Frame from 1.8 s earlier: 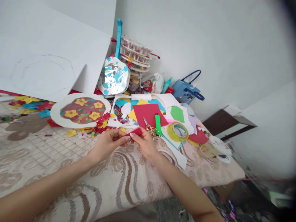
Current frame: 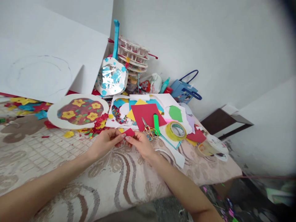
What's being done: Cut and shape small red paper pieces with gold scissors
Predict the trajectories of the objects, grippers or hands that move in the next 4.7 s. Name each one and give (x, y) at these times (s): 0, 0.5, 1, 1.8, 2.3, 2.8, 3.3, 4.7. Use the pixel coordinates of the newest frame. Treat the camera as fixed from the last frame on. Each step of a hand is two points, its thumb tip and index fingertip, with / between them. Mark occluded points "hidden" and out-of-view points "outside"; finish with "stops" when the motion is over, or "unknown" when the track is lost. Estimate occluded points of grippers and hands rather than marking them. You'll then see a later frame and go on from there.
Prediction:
small red paper piece: (129, 133) (129, 133) (129, 134) (129, 133) (130, 132) (130, 132) (121, 120) (124, 126)
gold scissors: (148, 128) (148, 128) (148, 128) (148, 125) (142, 128) (141, 129) (129, 140) (128, 141)
left hand: (125, 136)/(122, 141) (126, 136)/(123, 141) (126, 134)/(123, 139) (125, 134)/(122, 139) (127, 136)/(124, 139) (126, 134)/(124, 136) (118, 123)/(119, 124) (122, 128)/(120, 130)
right hand: (127, 137)/(126, 139) (127, 138)/(127, 139) (131, 136)/(131, 141) (142, 131)/(145, 129) (130, 138)/(136, 133) (130, 137)/(135, 134) (125, 148)/(128, 149) (125, 147)/(129, 152)

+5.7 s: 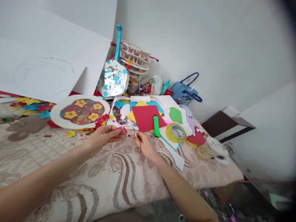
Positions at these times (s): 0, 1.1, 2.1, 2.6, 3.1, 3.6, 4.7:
small red paper piece: (122, 131) (124, 134) (125, 136) (125, 134) (126, 133) (125, 135) (124, 137)
gold scissors: (136, 134) (143, 127) stops
left hand: (123, 130)/(121, 132) (125, 133)/(125, 137) (123, 137)/(122, 135) (124, 138)/(124, 134) (125, 136)/(123, 137) (125, 135)/(123, 136) (124, 135)/(121, 131)
right hand: (132, 138)/(134, 141) (127, 133)/(128, 137) (132, 135)/(125, 134) (130, 137)/(127, 133) (128, 135)/(129, 136) (127, 136)/(129, 137) (127, 137)/(129, 134)

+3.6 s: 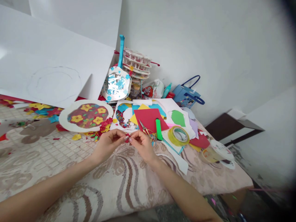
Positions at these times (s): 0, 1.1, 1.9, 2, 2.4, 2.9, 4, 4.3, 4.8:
right hand: (130, 139)/(132, 140) (130, 139)/(132, 136) (130, 139)/(131, 143) (130, 139)/(131, 143) (130, 139)/(130, 144) (129, 138)/(130, 144) (129, 141)/(130, 146) (130, 140)/(131, 143) (131, 139)/(132, 142)

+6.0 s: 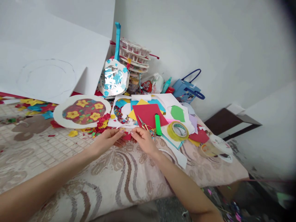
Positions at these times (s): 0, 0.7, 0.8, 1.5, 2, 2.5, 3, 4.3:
thin white tape backing strip: (127, 127) (119, 127) (119, 127) (119, 127) (119, 127) (119, 127) (119, 127) hidden
left hand: (127, 133)/(127, 139) (129, 139)/(126, 142) (129, 138)/(127, 141) (128, 138)/(127, 141) (126, 136)/(126, 139) (125, 132)/(123, 137) (126, 137)/(125, 142) (127, 137)/(127, 138)
right hand: (131, 132)/(131, 138) (129, 134)/(130, 137) (129, 135)/(129, 138) (130, 138)/(127, 137) (130, 139)/(124, 139) (129, 141)/(121, 137) (127, 136)/(129, 140) (132, 137)/(127, 132)

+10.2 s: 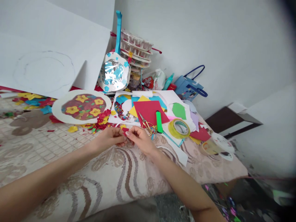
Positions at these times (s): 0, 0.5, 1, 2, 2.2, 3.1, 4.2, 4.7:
left hand: (129, 139)/(127, 141) (128, 137)/(127, 139) (128, 133)/(123, 139) (128, 134)/(126, 138) (129, 133)/(126, 137) (129, 132)/(127, 137) (131, 136)/(128, 138) (130, 135)/(127, 138)
right hand: (128, 132)/(129, 136) (128, 133)/(130, 136) (127, 135)/(128, 139) (129, 136)/(128, 136) (128, 134)/(128, 135) (130, 131)/(130, 132) (131, 131)/(131, 132) (131, 129)/(131, 129)

